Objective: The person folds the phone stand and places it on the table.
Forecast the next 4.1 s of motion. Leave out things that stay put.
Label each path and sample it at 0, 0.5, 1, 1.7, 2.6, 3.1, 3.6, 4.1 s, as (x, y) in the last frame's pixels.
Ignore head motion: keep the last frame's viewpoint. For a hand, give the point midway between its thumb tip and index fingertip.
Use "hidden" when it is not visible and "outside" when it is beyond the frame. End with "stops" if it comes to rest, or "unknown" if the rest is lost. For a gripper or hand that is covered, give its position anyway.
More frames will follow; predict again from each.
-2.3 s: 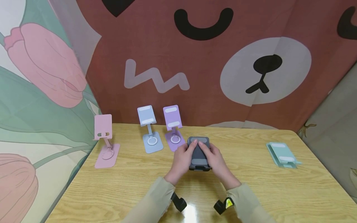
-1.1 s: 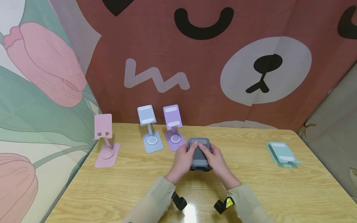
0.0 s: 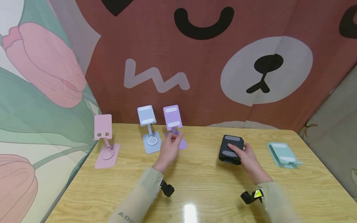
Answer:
black phone stand: (231, 149) (246, 152) (252, 153) stops
purple phone stand: (174, 128) (174, 128) (174, 128) (174, 128) (175, 129) (173, 131) (178, 134) (179, 135)
left hand: (182, 136) (172, 128) (168, 122) (168, 122) (171, 117) (165, 116) (174, 115) (175, 114)
right hand: (236, 144) (251, 147) (258, 146) (260, 147) (260, 150) stops

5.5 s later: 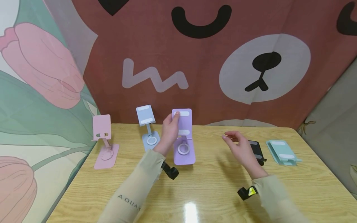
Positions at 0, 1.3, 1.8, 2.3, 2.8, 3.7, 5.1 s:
purple phone stand: (184, 136) (195, 140) (197, 140) stops
left hand: (181, 114) (194, 116) (195, 117) (197, 117) (199, 118) (195, 119) (195, 123)
right hand: (226, 135) (202, 145) (203, 145) (202, 144) (200, 147) (201, 146) (204, 141)

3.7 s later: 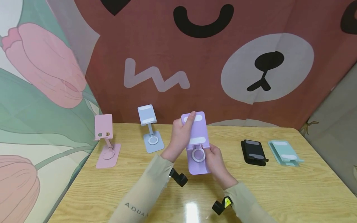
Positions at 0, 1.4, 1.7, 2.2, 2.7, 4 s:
purple phone stand: (197, 142) (198, 143) (199, 145) (201, 147) (203, 150) (209, 143)
left hand: (197, 119) (197, 123) (199, 126) (201, 132) (203, 136) (190, 127)
right hand: (202, 146) (206, 141) (207, 141) (207, 141) (209, 140) (214, 136)

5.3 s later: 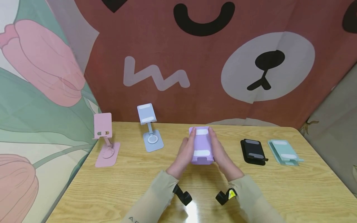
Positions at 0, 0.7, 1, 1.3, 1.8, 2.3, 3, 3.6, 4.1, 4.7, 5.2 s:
right hand: (209, 132) (204, 134) (205, 134) (205, 135) (205, 136) (208, 135) (206, 136) (205, 137) stops

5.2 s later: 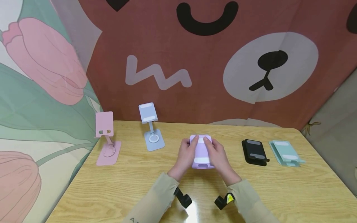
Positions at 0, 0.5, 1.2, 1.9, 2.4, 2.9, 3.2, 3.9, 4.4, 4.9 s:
purple phone stand: (201, 152) (207, 150) (216, 153) stops
left hand: (197, 139) (189, 135) (168, 123) (144, 109) (143, 113) (149, 111) (149, 111) (142, 111) (142, 113) (136, 111)
right hand: (207, 139) (215, 137) (222, 142) (220, 143) stops

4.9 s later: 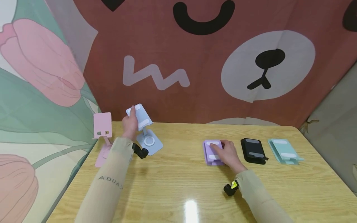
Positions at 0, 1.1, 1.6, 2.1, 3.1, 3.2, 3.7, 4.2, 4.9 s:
light blue phone stand: (144, 129) (160, 130) (167, 131) (176, 133) (184, 139) (184, 139) (185, 141) (188, 142) (189, 144)
left hand: (134, 111) (154, 108) (163, 108) (171, 108) (181, 113) (181, 113) (181, 116) (184, 117) (185, 118)
right hand: (218, 143) (220, 142) (209, 137) (198, 139) (194, 148) (194, 148) (194, 149) stops

